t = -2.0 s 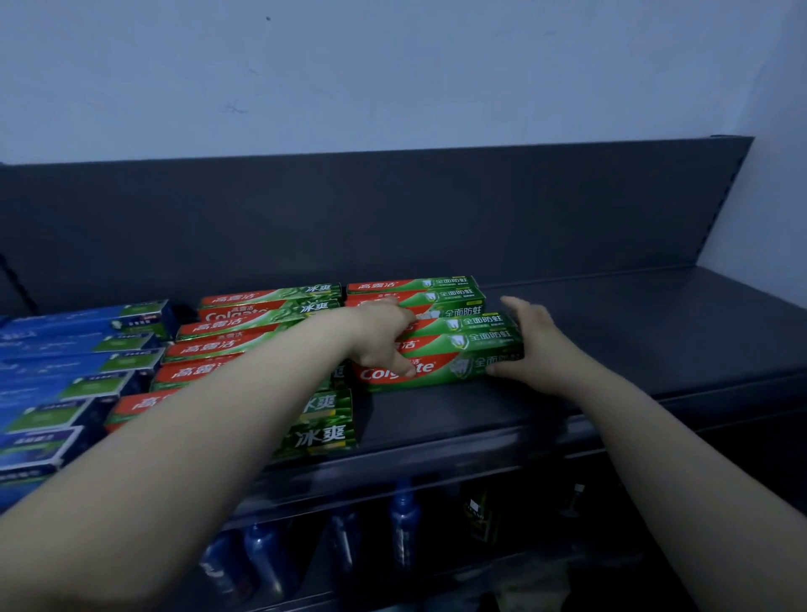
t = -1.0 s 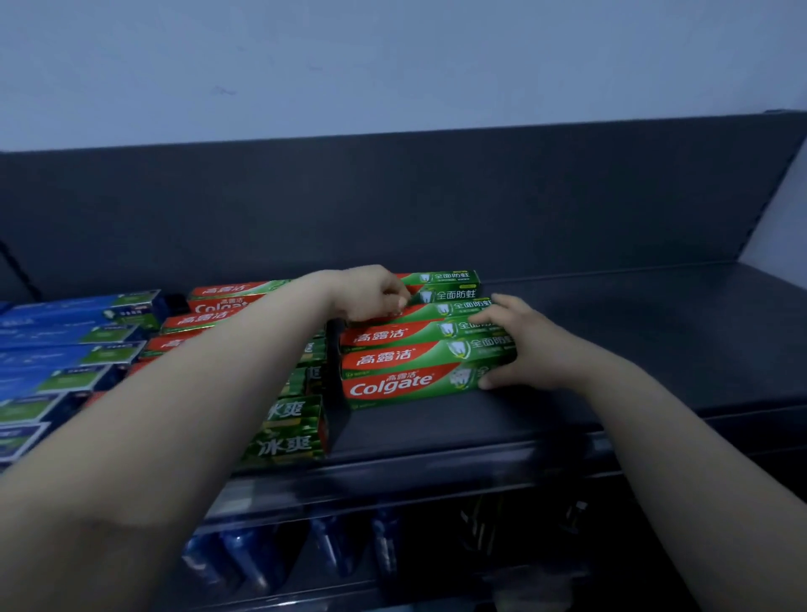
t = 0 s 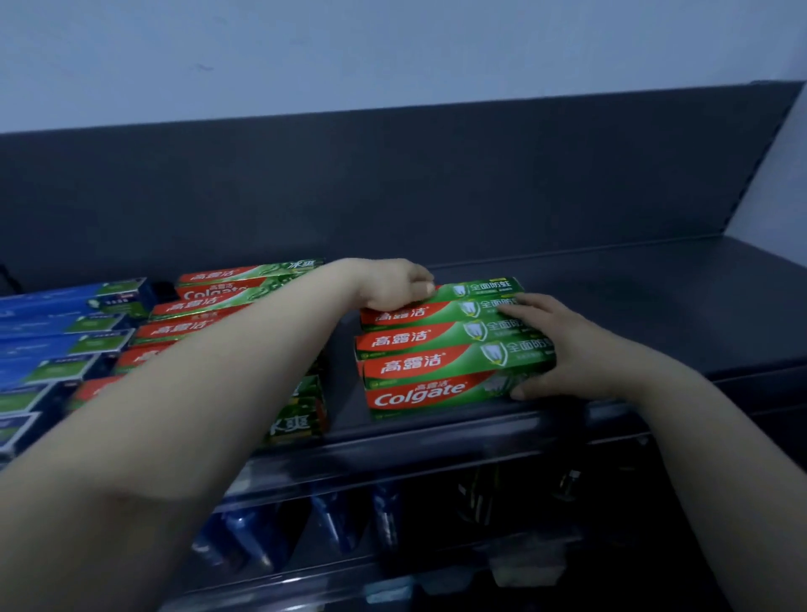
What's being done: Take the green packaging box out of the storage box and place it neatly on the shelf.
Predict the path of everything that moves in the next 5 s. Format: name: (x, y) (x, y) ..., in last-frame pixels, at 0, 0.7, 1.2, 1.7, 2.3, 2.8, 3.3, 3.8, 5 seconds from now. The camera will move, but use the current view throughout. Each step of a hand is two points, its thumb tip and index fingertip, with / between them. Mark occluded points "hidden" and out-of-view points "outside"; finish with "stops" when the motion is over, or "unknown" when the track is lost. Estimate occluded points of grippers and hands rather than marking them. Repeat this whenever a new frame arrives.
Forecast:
row of green and red Colgate mint toothpaste boxes: (208, 331) (208, 331) (208, 331) (207, 367) (193, 368) (218, 362) (255, 355) (268, 355) (267, 363)
left hand: (434, 287)/(431, 281) (440, 310)/(403, 265) (398, 279)/(374, 237) (170, 443)/(177, 361) (151, 447)/(165, 355) (176, 358)/(177, 305) (188, 306)/(198, 283) (199, 281)/(205, 264) (208, 302)/(197, 269)
right hand: (509, 401)/(494, 303) (464, 308)/(472, 258) (440, 285)/(447, 230) (225, 439)/(233, 351) (223, 420)/(239, 351) (211, 353)/(250, 298) (280, 292)/(273, 268) (282, 287)/(288, 265) (269, 293)/(294, 255)

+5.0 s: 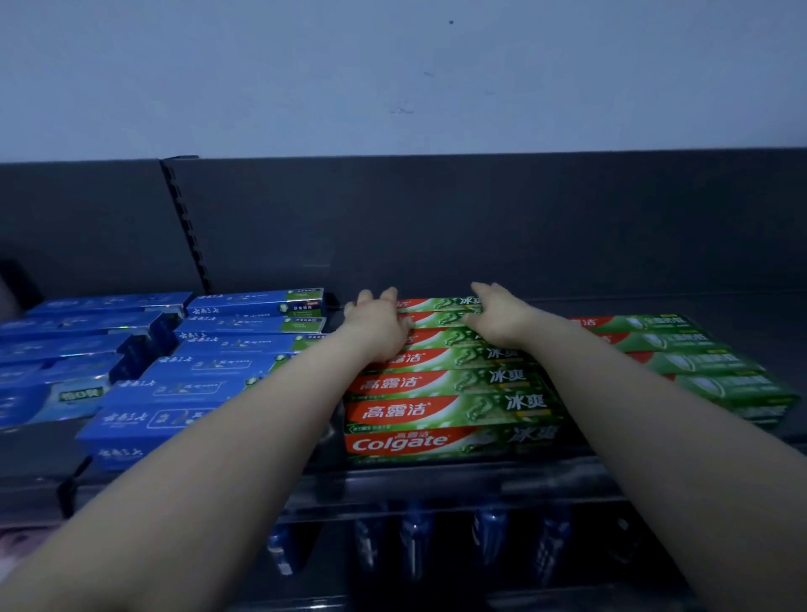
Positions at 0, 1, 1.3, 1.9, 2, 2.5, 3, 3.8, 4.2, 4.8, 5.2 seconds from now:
row of green and red Colgate mint toothpaste boxes: (448, 376) (461, 353) stops
row of blue toothpaste boxes with green ends: (214, 368) (214, 368) (214, 368) (219, 381) (221, 381) (240, 381) (256, 382) (274, 377) (282, 384) (264, 384) (235, 385)
left hand: (413, 315)/(392, 284) (234, 418)/(206, 364) (168, 446)/(139, 400) (162, 441)/(119, 365) (167, 439)/(138, 368) (177, 389)/(185, 357) (190, 358)/(197, 344) (215, 311)/(217, 291) (231, 312)/(242, 298) (200, 344)/(202, 307) (165, 393)/(153, 345)
right hand: (463, 311)/(475, 278) (390, 425)/(401, 354) (242, 445)/(258, 381) (218, 447)/(255, 366) (208, 450)/(250, 364) (240, 382)/(262, 353) (264, 347)/(284, 351) (275, 313)/(284, 291) (290, 302)/(293, 300) (288, 340)/(310, 317) (263, 377)/(296, 365)

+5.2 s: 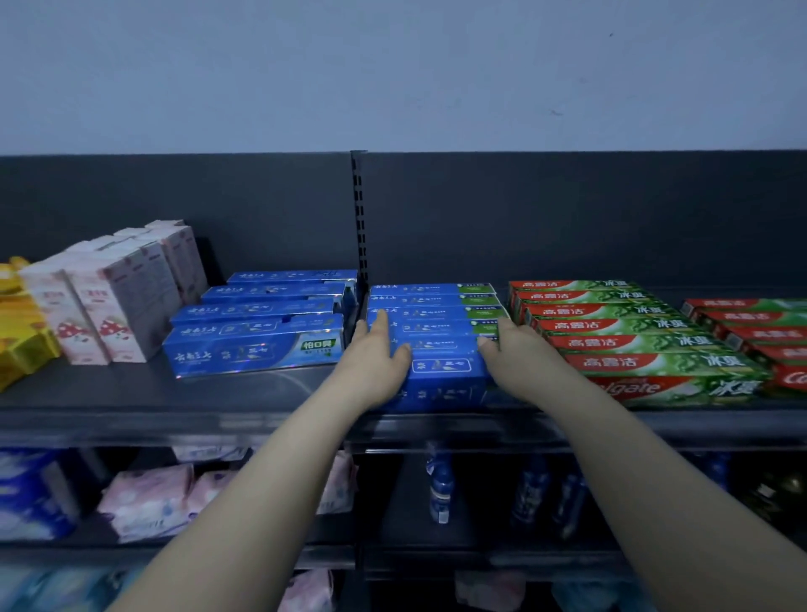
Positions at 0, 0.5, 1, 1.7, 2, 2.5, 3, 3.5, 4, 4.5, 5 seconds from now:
row of blue toothpaste boxes with green ends: (439, 343) (478, 328) stops
row of glossy blue toothpaste boxes: (267, 322) (267, 322) (270, 324) (253, 329) (244, 329) (261, 334) (273, 338) (260, 345) (230, 341) (209, 339) (209, 339)
left hand: (408, 341)/(380, 304) (294, 360)/(278, 314) (223, 348)/(213, 314) (231, 361)/(229, 307) (225, 371)/(234, 312) (220, 362)/(233, 305) (222, 342)/(227, 303) (190, 300)/(198, 283) (205, 326)/(202, 295) (59, 293)/(45, 260) (74, 279)/(42, 238)
right hand: (481, 333)/(492, 327) (383, 363)/(382, 308) (294, 346)/(310, 317) (257, 372)/(282, 300) (250, 366)/(272, 316) (274, 316)/(275, 301) (294, 292)/(291, 276) (300, 297)/(327, 279) (257, 327)/(307, 305) (157, 323)/(185, 270) (92, 310)/(149, 245)

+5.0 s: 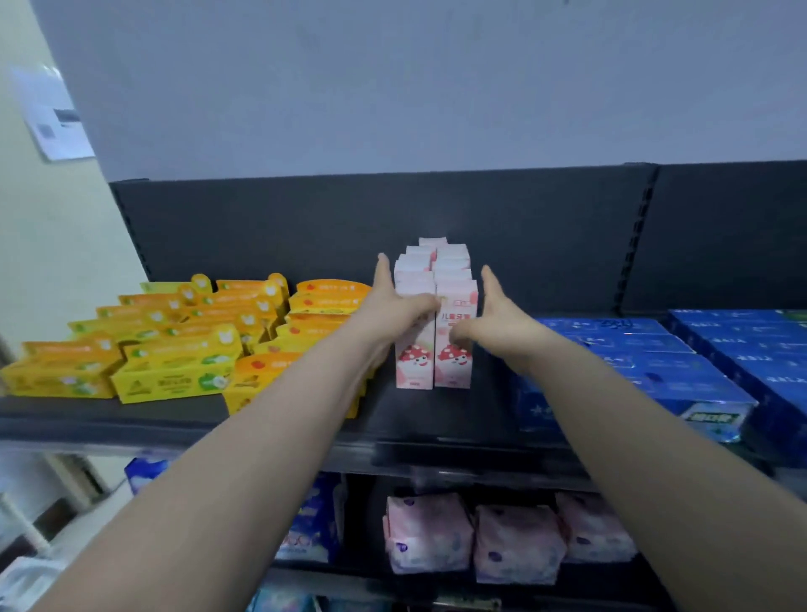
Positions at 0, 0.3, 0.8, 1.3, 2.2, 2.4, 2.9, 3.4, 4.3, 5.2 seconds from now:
bunch of pink children's toothpaste boxes: (435, 328) (434, 330) (445, 348) (447, 347) (450, 354) (450, 354) (450, 354) (449, 354) (454, 363) (454, 363)
bunch of pink children's toothpaste boxes: (435, 256) (435, 256) (435, 256) (435, 256) (435, 265) (434, 265) (437, 273) stops
left hand: (435, 302)/(376, 258) (443, 311)/(428, 274) (456, 337)/(433, 279) (451, 339)/(428, 265) (413, 249)/(400, 247) (412, 257)/(423, 259) (411, 262)/(427, 272) (411, 259)/(437, 279) (395, 243)/(402, 256) (392, 245)/(394, 259)
right hand: (454, 335)/(482, 266) (453, 342)/(447, 289) (446, 351)/(448, 292) (460, 349)/(491, 258) (459, 240)/(465, 235) (457, 245)/(458, 237) (460, 255)/(451, 249) (464, 258)/(447, 278) (432, 243)/(432, 240) (432, 246)/(425, 249)

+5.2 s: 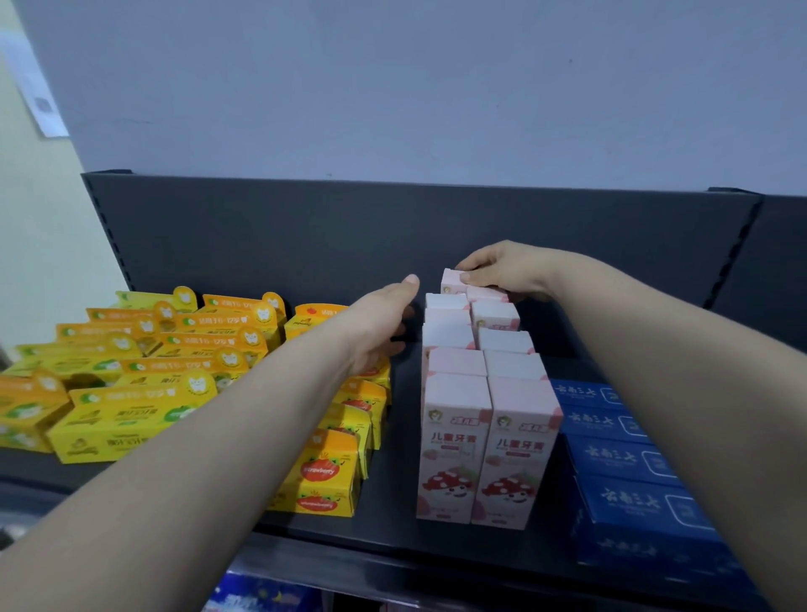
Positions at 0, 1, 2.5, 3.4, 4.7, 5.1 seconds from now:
bunch of pink children's toothpaste boxes: (485, 435) (485, 435) (485, 422) (505, 423) stops
bunch of pink children's toothpaste boxes: (469, 319) (472, 318) (476, 317) (477, 339) stops
yellow toothpaste boxes with strawberry picture: (334, 416) (334, 416) (334, 416) (287, 420) (324, 404) (335, 407)
left hand: (414, 279)/(415, 291) (431, 281)/(456, 308) (477, 481)/(444, 349) (241, 383)/(262, 363) (308, 317)/(303, 325) (319, 333)/(307, 342)
right hand: (463, 279)/(454, 281) (492, 285)/(479, 317) (477, 444)/(507, 349) (299, 419)/(312, 374) (338, 351)/(335, 327) (346, 364)/(331, 362)

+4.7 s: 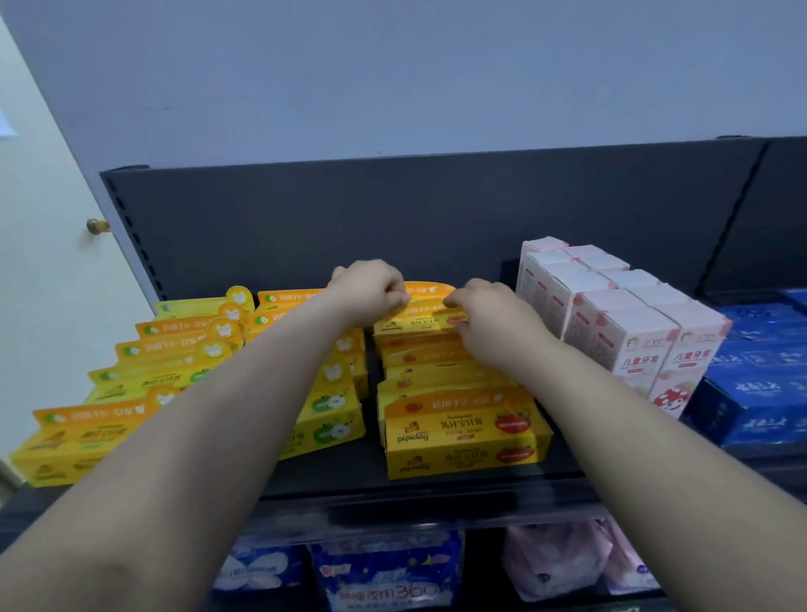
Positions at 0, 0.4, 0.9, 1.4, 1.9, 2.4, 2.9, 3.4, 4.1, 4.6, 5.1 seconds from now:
yellow toothpaste boxes with strawberry picture: (441, 372) (446, 375) (441, 379) (442, 383) (452, 383) (450, 385) (446, 394) stops
yellow toothpaste boxes with green apple picture: (315, 385) (315, 385) (315, 385) (315, 385) (315, 385) (315, 385) (315, 385) (300, 403) (315, 397) (322, 389) (333, 390)
left hand: (408, 292)/(399, 302) (411, 308)/(403, 318) (398, 284)/(411, 280) (440, 297)/(440, 303) (408, 364)/(376, 334) (413, 377)/(394, 348) (299, 378)/(290, 331) (279, 386)/(285, 386) (263, 360)/(282, 362) (260, 304)/(274, 304) (290, 303)/(299, 307)
right hand: (460, 317)/(442, 297) (459, 330)/(441, 331) (451, 409)/(470, 337) (459, 451)/(480, 352) (497, 374)/(511, 336) (488, 368)/(490, 343) (395, 408)/(395, 327) (341, 380)/(339, 384) (329, 329)/(328, 310) (334, 327)/(342, 330) (355, 308)/(348, 310)

